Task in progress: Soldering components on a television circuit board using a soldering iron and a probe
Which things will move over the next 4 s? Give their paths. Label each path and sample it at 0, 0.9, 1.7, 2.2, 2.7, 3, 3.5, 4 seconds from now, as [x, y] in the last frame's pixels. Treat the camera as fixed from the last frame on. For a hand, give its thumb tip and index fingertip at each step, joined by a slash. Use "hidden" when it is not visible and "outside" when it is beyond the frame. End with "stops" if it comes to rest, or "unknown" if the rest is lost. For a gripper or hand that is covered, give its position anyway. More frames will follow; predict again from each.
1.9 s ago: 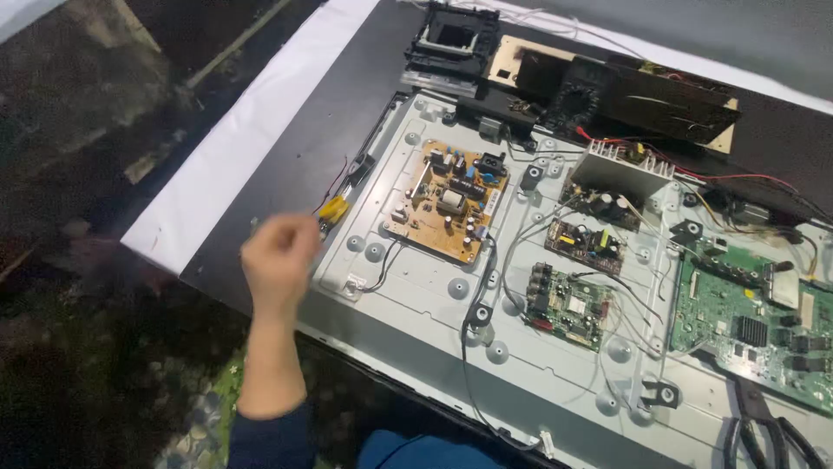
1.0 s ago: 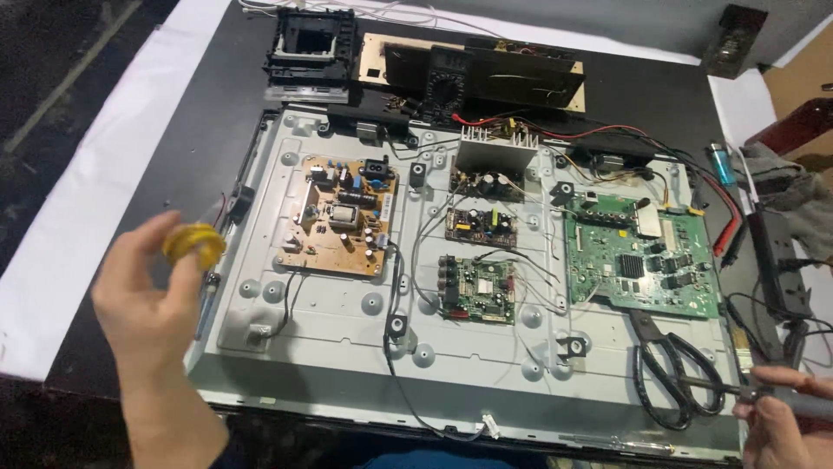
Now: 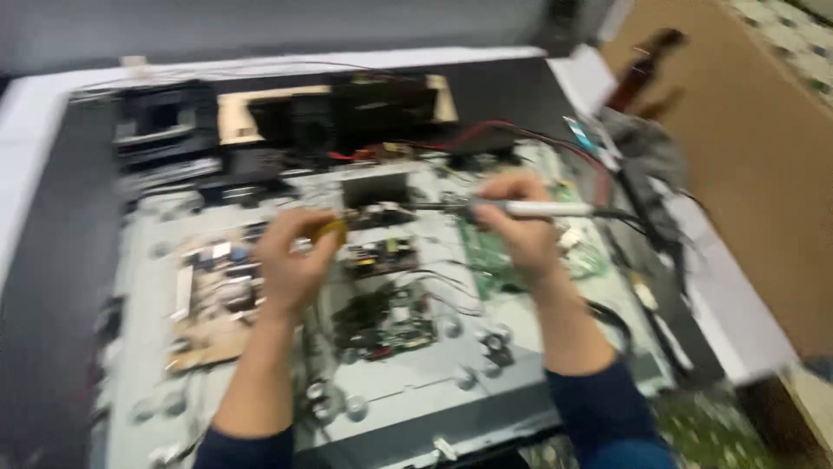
yellow solder wire spool: [331, 232] [355, 238] [365, 236] [357, 239] [355, 241] [350, 240] [345, 242] [341, 243]
white corded soldering iron: [514, 208] [490, 225] [474, 227] [472, 228] [472, 229] [466, 227] [465, 228] [459, 227]
left hand: [335, 231]/[332, 218] [365, 230]/[361, 225] [376, 230]/[375, 225] [368, 235]/[367, 227] [365, 234]/[363, 226] [358, 235]/[358, 228] [350, 238]/[351, 238] [345, 237]/[348, 235]
right hand: [478, 208]/[496, 198] [454, 218]/[469, 216] [439, 222]/[449, 219] [437, 222]/[448, 218] [433, 224]/[443, 221] [428, 226]/[439, 219] [426, 229]/[430, 224] [423, 231]/[429, 220]

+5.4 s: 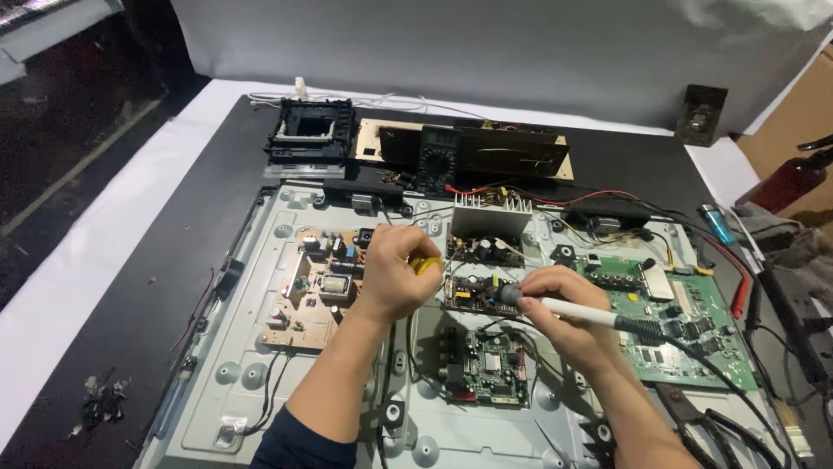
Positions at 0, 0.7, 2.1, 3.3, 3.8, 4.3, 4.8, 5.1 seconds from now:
yellow solder wire spool: [426, 267] [429, 266] [425, 267] [425, 269] [425, 278] [429, 277] [444, 287] [445, 289]
white corded soldering iron: [560, 307] [534, 314] [527, 252] [536, 261] [548, 263] [547, 262] stops
left hand: [435, 266]/[434, 262] [436, 267]/[437, 263] [432, 267]/[436, 261] [431, 271]/[437, 264] [429, 283]/[439, 277] [434, 281]/[443, 275] [455, 287]/[457, 282] [455, 289]/[458, 285]
right hand: [514, 299]/[522, 294] [493, 310]/[490, 302] [487, 231]/[496, 256] [493, 237]/[502, 265] [505, 240]/[510, 271] stops

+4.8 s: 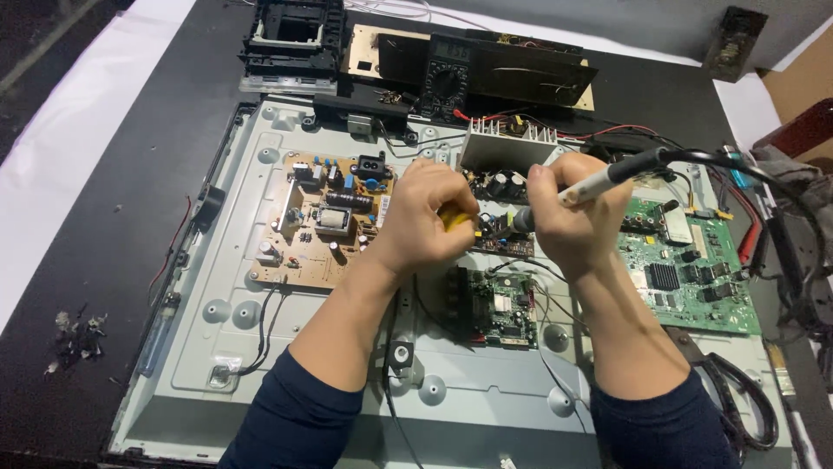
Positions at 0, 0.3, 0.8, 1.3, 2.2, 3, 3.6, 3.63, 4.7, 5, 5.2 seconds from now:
yellow solder wire spool: [458, 221] [459, 224] [460, 228] [461, 228] [462, 229] [476, 237] [479, 239] [479, 240] [490, 245] stops
white corded soldering iron: [579, 191] [573, 191] [573, 191] [570, 192] [579, 189] [586, 183] [592, 185] [592, 185] [594, 180] stops
left hand: [470, 222]/[473, 217] [470, 224]/[475, 220] [472, 229]/[472, 228] [470, 229]/[470, 229] [469, 230]/[476, 231] [483, 234]/[488, 234] [489, 240]/[494, 242] [489, 241]/[495, 243] [497, 243]/[502, 243] stops
right hand: [539, 166]/[545, 199] [535, 168]/[540, 203] [531, 172]/[540, 205] [527, 174]/[535, 207] [537, 171]/[544, 204] [553, 168]/[560, 200] [556, 170]/[565, 201] [557, 170]/[565, 200] [560, 172]/[569, 201] stops

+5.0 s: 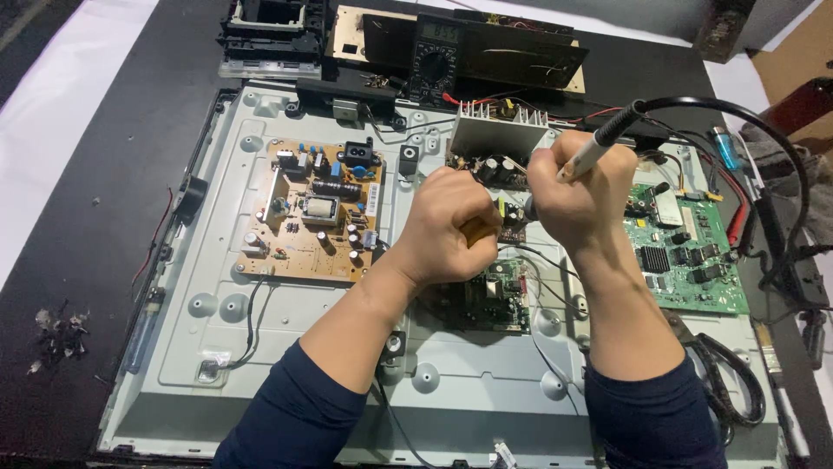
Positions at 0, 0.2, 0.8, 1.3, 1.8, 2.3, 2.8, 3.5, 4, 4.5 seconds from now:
white corded soldering iron: [581, 160] [584, 160] [583, 157] [588, 157] [587, 158] [586, 158] [584, 159] [576, 160] [604, 157] [590, 155]
left hand: [489, 230]/[494, 229] [491, 231]/[494, 228] [493, 225]/[500, 225] [489, 219]/[496, 218] [491, 225]/[498, 223] [492, 228]/[497, 225] [491, 230]/[499, 228] [492, 231]/[502, 230] [504, 207]/[513, 202] [507, 205]/[515, 198]
right hand: [548, 158]/[558, 184] [552, 156]/[563, 184] [553, 151]/[562, 178] [558, 150]/[564, 181] [558, 151]/[562, 179] [554, 151]/[562, 181] [556, 154]/[565, 182] [548, 160]/[559, 187] [581, 139]/[582, 169] [569, 141]/[570, 167]

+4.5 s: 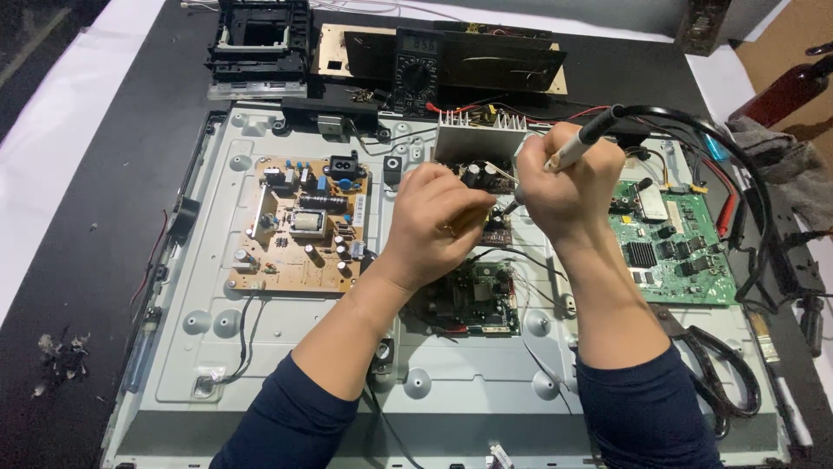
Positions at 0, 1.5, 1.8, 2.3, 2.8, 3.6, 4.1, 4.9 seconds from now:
yellow solder wire spool: [456, 225] [448, 217] [455, 222] [458, 223] [440, 210] stops
white corded soldering iron: [565, 155] [591, 159] [576, 157] [566, 156] [548, 190] [524, 191] [509, 201] [512, 210]
left hand: [485, 208]/[491, 202] [462, 210]/[473, 205] [472, 214]/[483, 209] [481, 211]/[490, 203] [451, 201]/[458, 199] [456, 207]/[461, 205] [457, 204]/[459, 203] [450, 203]/[458, 200]
right hand: [543, 143]/[547, 168] [558, 137]/[560, 171] [545, 142]/[549, 172] [540, 141]/[544, 171] [498, 158]/[510, 188] [483, 162]/[501, 195] [473, 173]/[495, 204] [475, 178]/[497, 211]

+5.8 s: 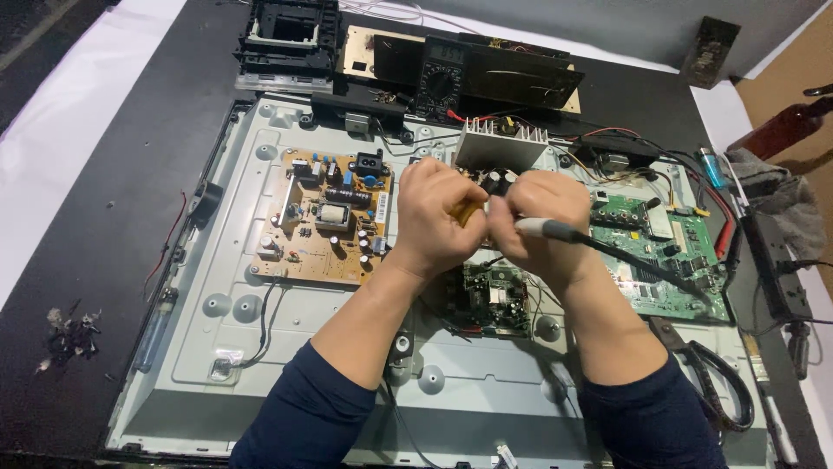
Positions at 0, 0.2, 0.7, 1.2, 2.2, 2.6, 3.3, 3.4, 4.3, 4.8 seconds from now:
yellow solder wire spool: [466, 211] [453, 205] [440, 189] [443, 192] [444, 193] [429, 188] stops
white corded soldering iron: [532, 227] [567, 230] [547, 212] [544, 206] [567, 185] [558, 209] [527, 212] [526, 212] [529, 212] [538, 212]
left hand: [478, 205]/[481, 206] [462, 199]/[470, 202] [447, 187]/[456, 179] [445, 189]/[456, 182] [445, 189]/[457, 182] [434, 186]/[443, 180] [442, 191]/[451, 185] stops
right hand: [498, 188]/[518, 222] [521, 187]/[531, 220] [510, 177]/[526, 206] [510, 172]/[524, 205] [531, 162]/[537, 193] [515, 173]/[521, 201] [487, 178]/[503, 210] [487, 177]/[503, 209] [489, 179]/[506, 211] [497, 178]/[510, 210]

